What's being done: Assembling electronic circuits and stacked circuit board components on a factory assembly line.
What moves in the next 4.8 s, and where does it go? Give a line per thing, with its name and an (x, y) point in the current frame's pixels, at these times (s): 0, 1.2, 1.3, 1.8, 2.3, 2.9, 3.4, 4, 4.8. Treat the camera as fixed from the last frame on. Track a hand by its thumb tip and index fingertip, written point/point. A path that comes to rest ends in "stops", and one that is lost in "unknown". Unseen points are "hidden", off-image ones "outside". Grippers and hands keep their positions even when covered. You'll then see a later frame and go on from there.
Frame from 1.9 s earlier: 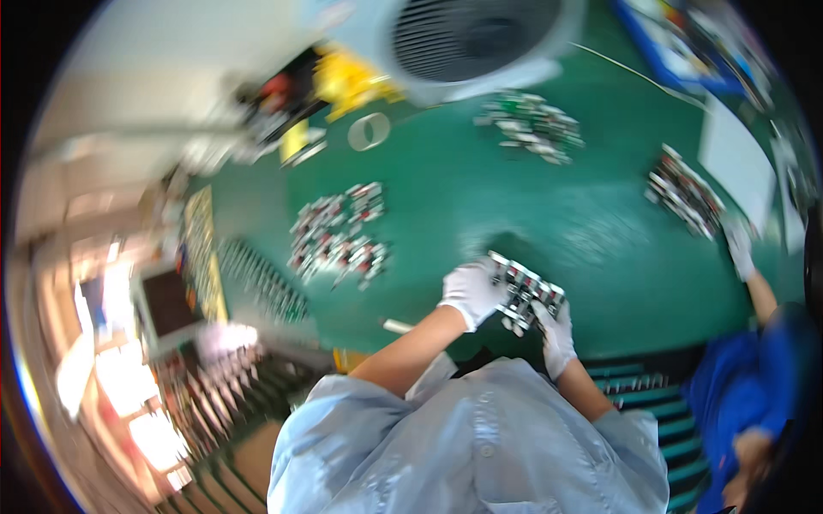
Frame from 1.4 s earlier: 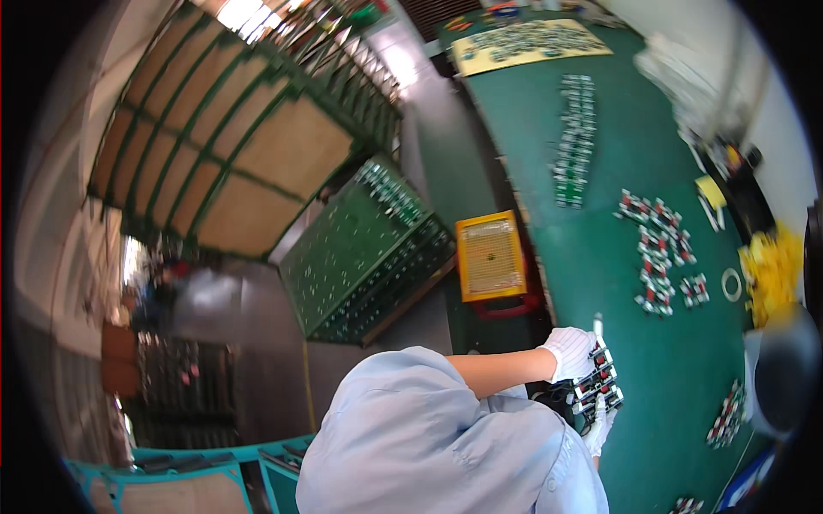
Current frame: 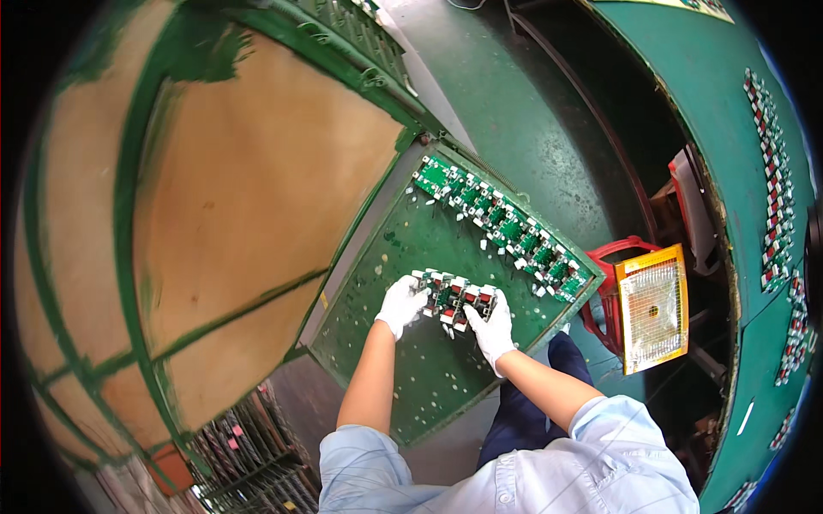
stack of green circuit boards: (454, 299) (441, 241) (440, 239) (440, 236) stops
left hand: (425, 293)/(421, 290) (417, 223)/(410, 218) (411, 215)/(400, 202) (438, 244)/(422, 224) (434, 230)/(423, 223) (406, 216)/(399, 208) (451, 250)/(445, 252) (448, 247)/(448, 243) (410, 262)/(428, 260)
right hand: (465, 309)/(485, 289) (450, 264)/(488, 250) (449, 264)/(488, 250) (450, 269)/(489, 252) (459, 267)/(492, 252) (464, 267)/(497, 258) (465, 266)/(501, 252) stops

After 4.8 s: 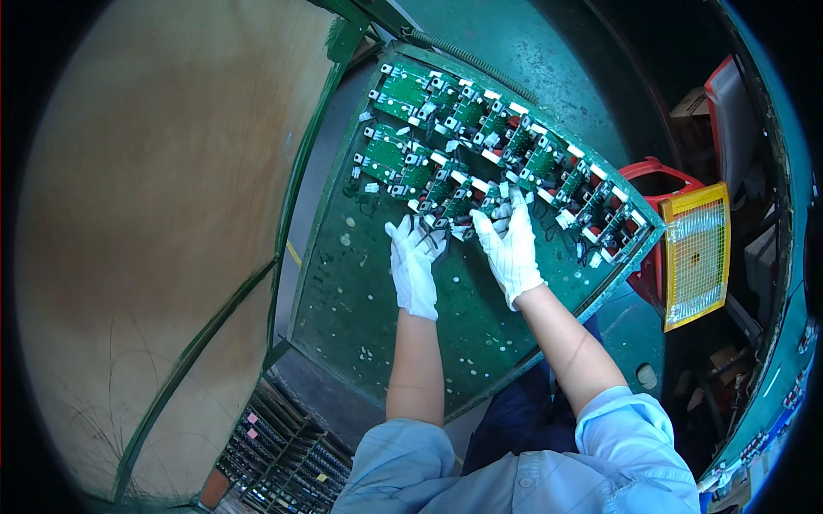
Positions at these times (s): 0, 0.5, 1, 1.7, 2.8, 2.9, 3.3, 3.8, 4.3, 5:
stack of green circuit boards: (430, 177) (457, 182) stops
left hand: (385, 226)/(409, 213) (402, 264)/(421, 245) (468, 301)/(469, 282) (664, 369)/(656, 356) (768, 389)/(762, 379) (764, 398)/(758, 389) (774, 401)/(769, 394) (797, 338)/(796, 318) (791, 343)/(791, 333) (779, 377)/(786, 354)
right hand: (471, 219)/(506, 189) (521, 284)/(517, 267) (563, 379)/(559, 366) (682, 414)/(682, 404) (733, 396)/(731, 386) (737, 393)/(734, 386) (755, 403)/(758, 407) (761, 393)/(761, 401) (779, 376)/(776, 388) (776, 381)/(773, 388)

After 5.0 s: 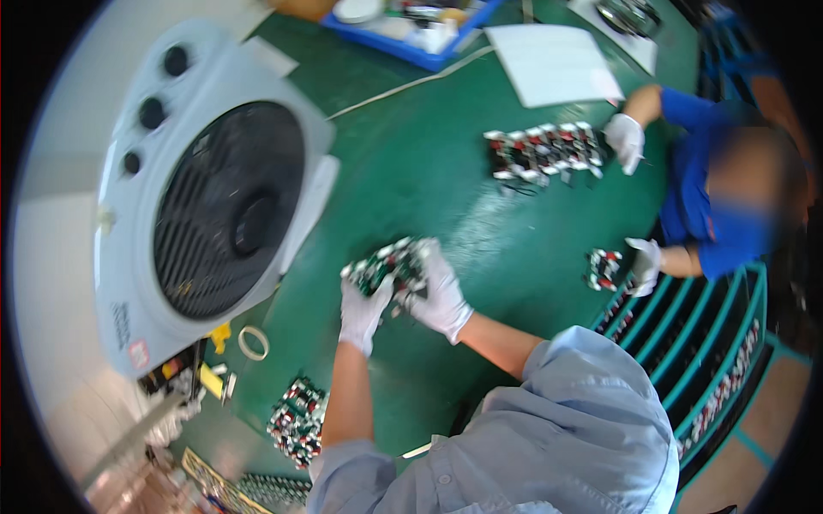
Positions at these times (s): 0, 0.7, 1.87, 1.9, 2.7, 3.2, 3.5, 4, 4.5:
stack of green circuit boards: (388, 270) (419, 332) (408, 349) (407, 350) (421, 329) (436, 364) (430, 432) outside outside
single circuit board with red and white parts: (496, 154) (496, 154) (475, 238) (473, 249) (461, 301) (460, 331) (443, 403) (449, 501) outside
left hand: (390, 280)/(357, 265) (405, 332)/(372, 328) (369, 333)/(386, 320) (369, 335)/(384, 321) (425, 319)/(393, 312) (443, 346)/(420, 346) (437, 414)/(425, 413) (457, 498)/(455, 492) outside
right hand: (402, 294)/(415, 246) (430, 353)/(439, 305) (491, 224)/(483, 223) (488, 240)/(481, 238) (465, 306)/(469, 275) (473, 320)/(471, 305) (466, 382)/(462, 369) (458, 481)/(445, 476) outside

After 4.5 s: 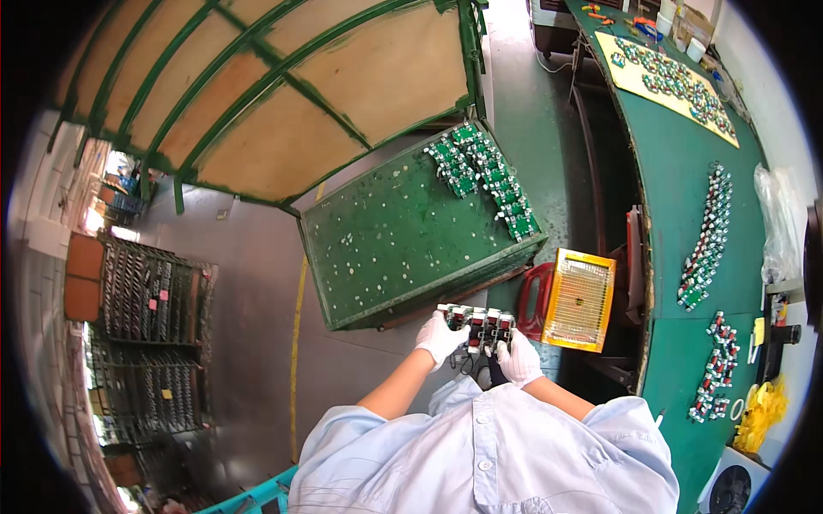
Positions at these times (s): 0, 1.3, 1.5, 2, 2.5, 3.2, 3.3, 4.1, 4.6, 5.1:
stack of green circuit boards: (476, 328) (474, 231) (475, 229) (476, 221) (474, 222) (475, 218) (475, 218) (476, 229) stops
single circuit board with red and white parts: (505, 333) (484, 251) (483, 249) (486, 238) (482, 239) (488, 234) (488, 234) (487, 249) stops
left hand: (467, 328)/(441, 318) (471, 223)/(467, 203) (470, 215)/(465, 192) (473, 242)/(471, 228) (472, 247)/(473, 241) (480, 247)/(481, 233) (477, 249)/(478, 235) (463, 228)/(470, 220) (466, 249)/(465, 241) (472, 240)/(474, 236)
right hand: (501, 343)/(502, 329) (467, 252)/(491, 258) (463, 252)/(486, 260) (494, 246)/(499, 247) (496, 239)/(499, 234) (498, 231)/(503, 227) (495, 232)/(502, 222) (479, 248)/(497, 260) (486, 247)/(497, 245) (478, 253)/(498, 256)

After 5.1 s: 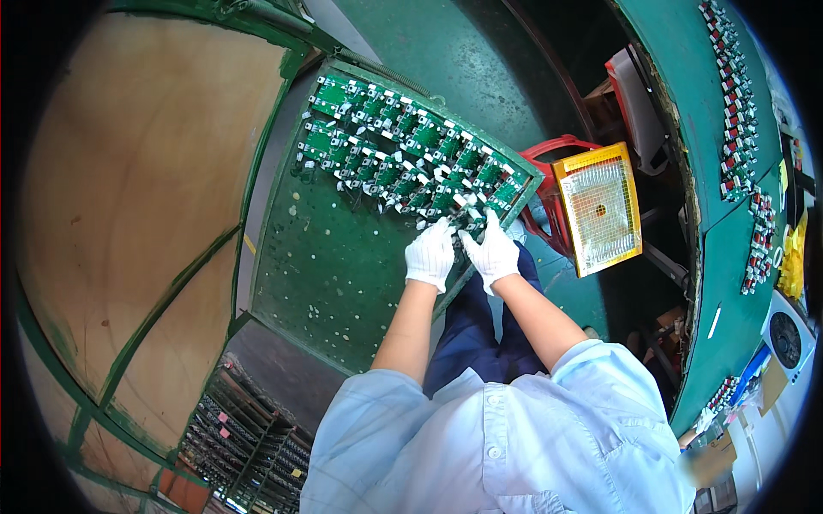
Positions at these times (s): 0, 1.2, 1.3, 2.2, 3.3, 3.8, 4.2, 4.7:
left hand: (447, 230)/(445, 219) (447, 237)/(452, 235) (443, 235)/(449, 234) (450, 226)/(446, 240) (430, 219)/(429, 212) (392, 203)/(413, 217) (399, 200)/(424, 212) (426, 213)/(441, 224)
right hand: (463, 236)/(486, 215) (468, 231)/(490, 216) (466, 231)/(486, 218) (443, 240)/(488, 208) (440, 232)/(486, 212) (465, 240)/(496, 225) (466, 227)/(496, 216) (460, 244)/(498, 197)

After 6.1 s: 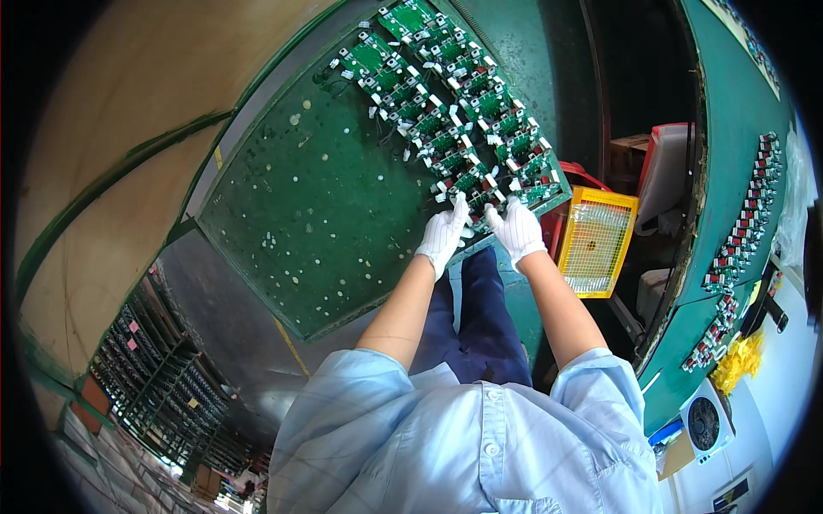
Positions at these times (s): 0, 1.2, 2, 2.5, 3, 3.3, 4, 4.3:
stack of green circuit boards: (460, 170) (459, 171) (453, 172) (455, 175) (447, 181) (449, 156) stops
left hand: (463, 196)/(469, 217) (434, 163)/(444, 185) (413, 164)/(413, 165) (405, 132)/(404, 129) (387, 128)/(402, 127) (366, 176)/(363, 168) (505, 180)/(494, 165) (517, 162)/(509, 155)
right hand: (487, 207)/(504, 204) (479, 176)/(479, 175) (445, 141)/(447, 120) (435, 133)/(428, 103) (429, 137)/(428, 119) (447, 212)/(455, 181) (495, 351)/(493, 341) (510, 391)/(509, 384)

